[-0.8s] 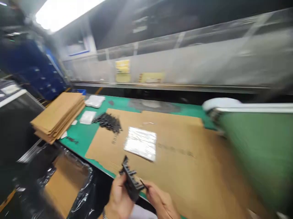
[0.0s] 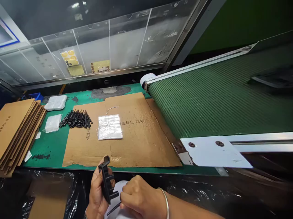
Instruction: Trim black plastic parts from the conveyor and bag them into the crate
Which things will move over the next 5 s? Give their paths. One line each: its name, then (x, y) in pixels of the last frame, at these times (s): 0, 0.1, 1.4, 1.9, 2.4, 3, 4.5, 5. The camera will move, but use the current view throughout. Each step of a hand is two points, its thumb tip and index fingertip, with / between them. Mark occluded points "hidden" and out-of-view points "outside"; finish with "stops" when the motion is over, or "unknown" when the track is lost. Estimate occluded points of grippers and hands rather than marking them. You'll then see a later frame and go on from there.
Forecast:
black plastic housing: (107, 179) (105, 181) (87, 178) (94, 166) (116, 153) stops
thin black plastic sprue: (114, 208) (117, 204) (141, 145) stops
clear plastic bag: hidden hidden hidden hidden hidden (110, 127) (103, 152) (105, 158)
left hand: (107, 168)/(106, 159) (105, 168)/(104, 158) (93, 170)/(96, 171) (99, 168)/(100, 163) (103, 164)/(101, 161) (99, 140)/(99, 133) (101, 142)/(105, 144) (104, 149)/(108, 149)
right hand: (121, 199)/(130, 205) (123, 196)/(130, 204) (120, 160)/(115, 152) (97, 185)/(93, 173) (112, 136)/(111, 137) (102, 131)/(104, 132) (107, 150)/(109, 151) (112, 164)/(116, 167)

